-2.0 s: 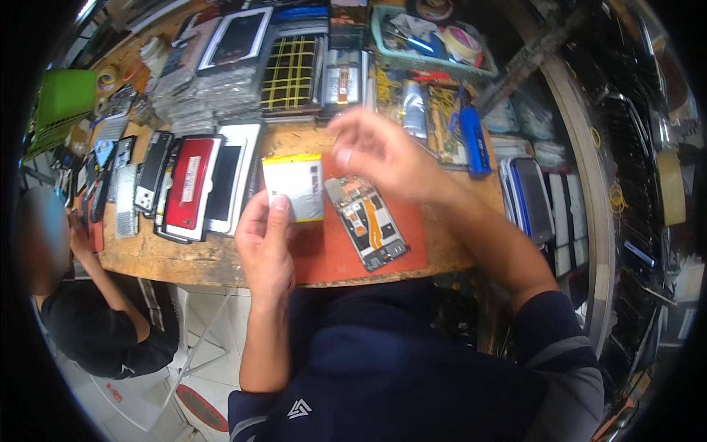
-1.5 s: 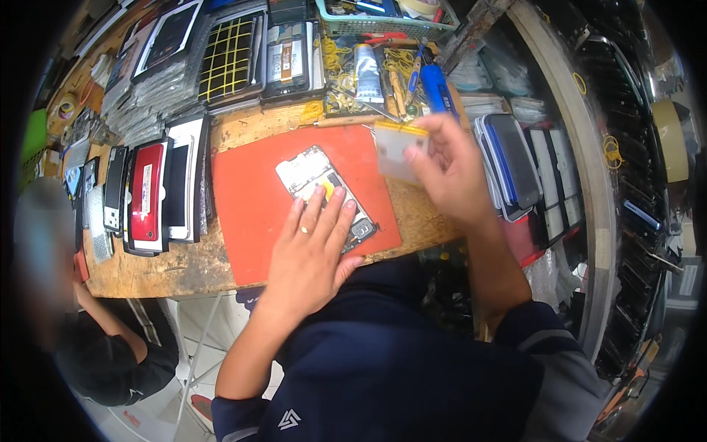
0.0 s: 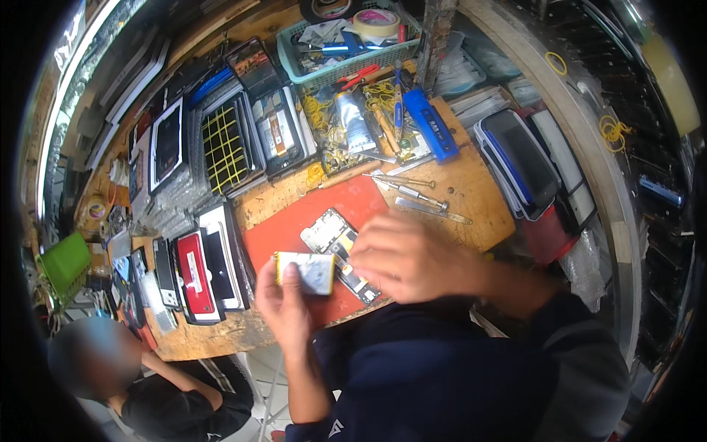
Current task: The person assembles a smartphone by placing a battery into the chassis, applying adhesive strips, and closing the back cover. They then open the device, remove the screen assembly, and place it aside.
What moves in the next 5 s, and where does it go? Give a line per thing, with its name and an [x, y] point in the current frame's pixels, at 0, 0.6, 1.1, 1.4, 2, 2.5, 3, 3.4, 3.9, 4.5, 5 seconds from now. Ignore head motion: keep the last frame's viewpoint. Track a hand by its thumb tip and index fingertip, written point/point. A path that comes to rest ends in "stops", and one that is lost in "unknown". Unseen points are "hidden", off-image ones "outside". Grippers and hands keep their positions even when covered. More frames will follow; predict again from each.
silver phone battery with yellow edges: [305, 273] [294, 289] stops
left hand: [289, 264]/[286, 255] [310, 310]/[301, 305] [312, 314]/[309, 310] [284, 281]/[280, 274] [271, 164]/[277, 157] [292, 172]/[295, 167] [298, 173]/[298, 168] [301, 169]/[301, 165] stops
right hand: [362, 282]/[356, 268] [294, 27]/[299, 35] [298, 5]/[296, 2] [290, 29]/[288, 32] [311, 58]/[316, 65] [336, 28]/[340, 30] [320, 68]/[317, 61] [330, 35]/[332, 28] [344, 54]/[341, 44] [343, 74]/[340, 63] [342, 49]/[341, 53]

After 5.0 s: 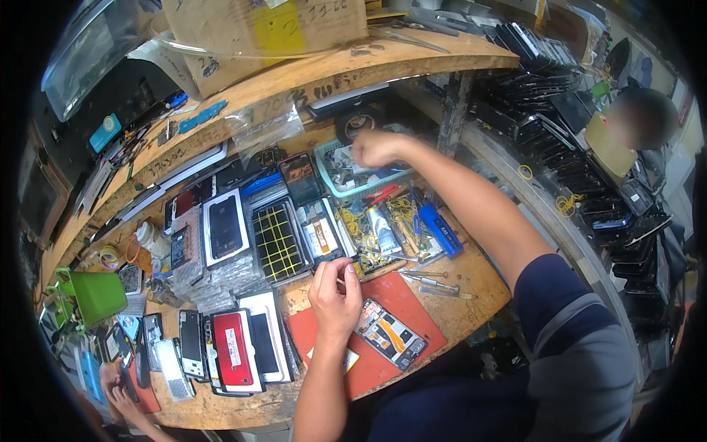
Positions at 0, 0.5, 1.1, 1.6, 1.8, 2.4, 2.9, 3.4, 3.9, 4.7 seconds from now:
small clear adhesive strip: hidden hidden hidden hidden hidden hidden hidden hidden [357, 170] [325, 255]
left hand: [349, 265]/[349, 262] [346, 267]/[346, 264] [350, 264]/[349, 260] [347, 263]/[347, 259] [350, 264]/[349, 260] [352, 265]/[351, 261] [352, 264]/[351, 261] [352, 264]/[350, 260] [347, 261]/[345, 258] [326, 255]/[320, 244]
right hand: [366, 168]/[364, 170] [344, 169]/[349, 167] [360, 184]/[367, 177] [351, 168]/[355, 164] [352, 157]/[354, 149] [355, 191]/[358, 180] [353, 170]/[355, 168] [363, 150]/[367, 154] [366, 177]/[364, 178] [384, 206]/[380, 197]

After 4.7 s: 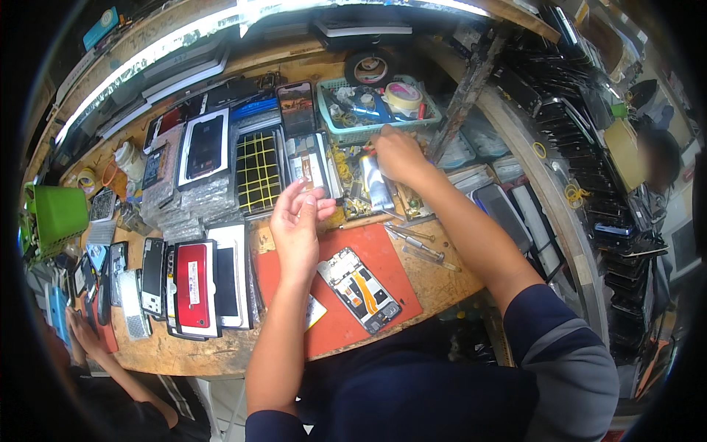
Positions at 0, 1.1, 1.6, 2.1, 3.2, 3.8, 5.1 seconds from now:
red-handled cutters: [376, 139] [345, 207] [348, 209] [346, 210] [369, 192] [381, 175] [381, 175]
small clear adhesive strip: [308, 193] [321, 204] [330, 210] [330, 208] [302, 196] [341, 207] [346, 216]
left hand: [309, 193]/[305, 181] [311, 202]/[300, 194] [324, 207]/[312, 197] [330, 209]/[318, 198] [298, 195]/[297, 196] [328, 210]/[329, 197] [338, 214]/[320, 185]
right hand: [379, 156]/[377, 147] [348, 202]/[336, 212] [345, 205]/[338, 215] [347, 203]/[344, 221] [354, 192]/[358, 176] [352, 206]/[351, 209] [350, 211]/[352, 215]

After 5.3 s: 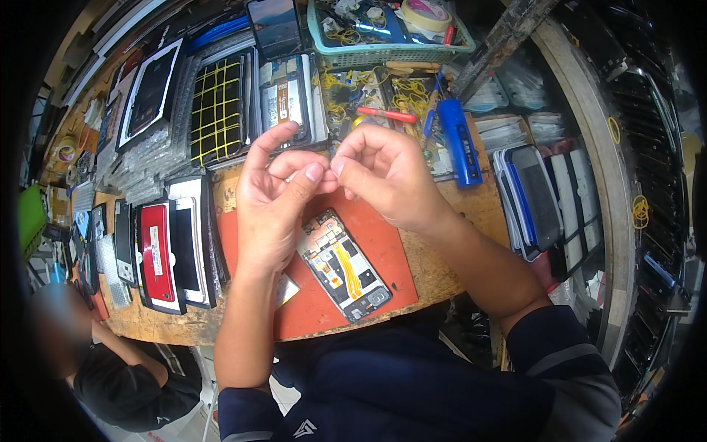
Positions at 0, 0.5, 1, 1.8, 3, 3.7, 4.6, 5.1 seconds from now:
small clear adhesive strip: [329, 169] [325, 169] [321, 165] [328, 286] hidden hidden hidden hidden
left hand: [315, 167]/[294, 125] [314, 168]/[291, 125] [318, 169]/[285, 124] [323, 288]/[332, 293] [339, 289]/[346, 275] [338, 282]/[336, 254] [326, 269]/[320, 261] [321, 278]/[329, 273]
right hand: [334, 166]/[337, 168] [329, 166]/[334, 167] [330, 169]/[329, 164] [395, 98]/[398, 87] [396, 88]/[385, 93] [390, 95]/[383, 98] [370, 105]/[368, 101] [371, 107]/[367, 102]

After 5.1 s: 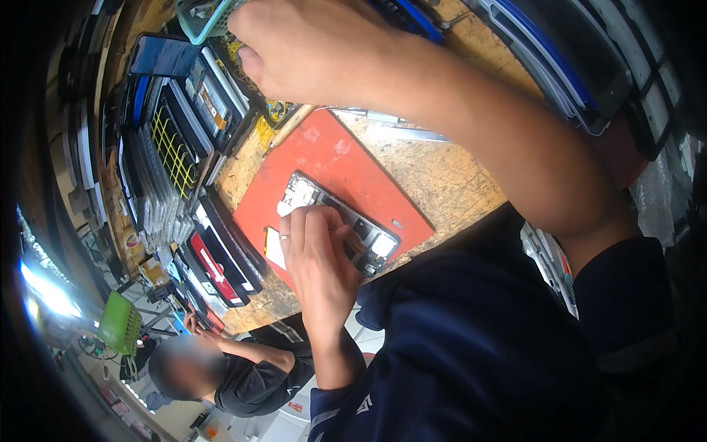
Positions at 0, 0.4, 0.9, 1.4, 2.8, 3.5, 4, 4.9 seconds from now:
silver phone battery with yellow edges: [276, 248] [276, 248] [276, 248] [264, 276] [342, 232] [342, 232] [342, 232] [333, 240]
opened smartphone chassis: [339, 222] [339, 222] [339, 222] [339, 222] [339, 222] [339, 222] [339, 222] [323, 230]
left hand: [333, 231]/[333, 226] [251, 259]/[253, 262] [266, 263]/[241, 250] [252, 272]/[247, 267] [330, 258]/[324, 246] [372, 267]/[342, 240] [408, 259]/[368, 211] [366, 250]/[286, 245]
right hand: [263, 49]/[260, 47] [270, 43]/[271, 56] [260, 42]/[265, 62] [236, 80]/[258, 82] [325, 202]/[350, 197] [320, 206]/[350, 181] [280, 161]/[308, 147] [311, 217]/[307, 205]

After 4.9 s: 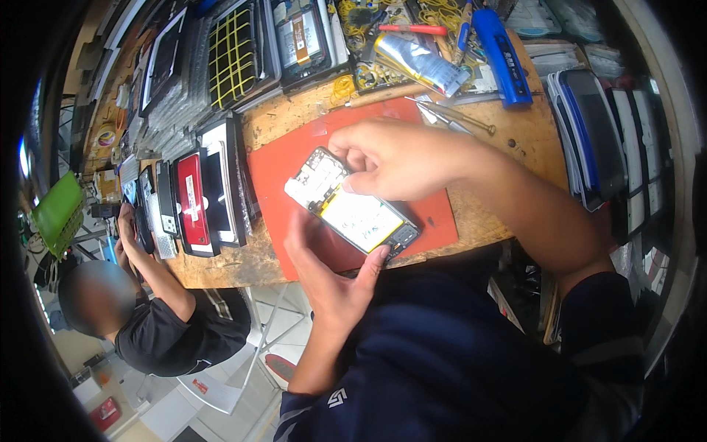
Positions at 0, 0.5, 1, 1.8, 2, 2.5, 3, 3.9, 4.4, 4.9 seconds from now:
silver phone battery with yellow edges: [361, 218] [340, 132] [317, 111] [317, 119] [323, 124] [310, 115] [325, 125] [306, 121] [316, 133] [308, 107]
opened smartphone chassis: [351, 206] [330, 111] [307, 97] [304, 104] [310, 107] [300, 101] [314, 108] [295, 110] [302, 118] [298, 99]
left hand: [375, 242]/[298, 206] [322, 96]/[322, 75] [289, 94]/[290, 70] [310, 110]/[299, 84] [316, 111]/[301, 83] [299, 104]/[289, 82] [322, 111]/[304, 81] [321, 119]/[298, 86] [318, 117]/[294, 89] [286, 91]/[288, 75]
right hand: [345, 188]/[341, 177] [334, 92]/[321, 79] [336, 111]/[329, 98] [341, 118]/[349, 122] [341, 115]/[361, 124] [343, 120]/[338, 118] [344, 114]/[359, 123] [341, 124]/[335, 123] [335, 120]/[356, 134] [333, 125]/[331, 115]

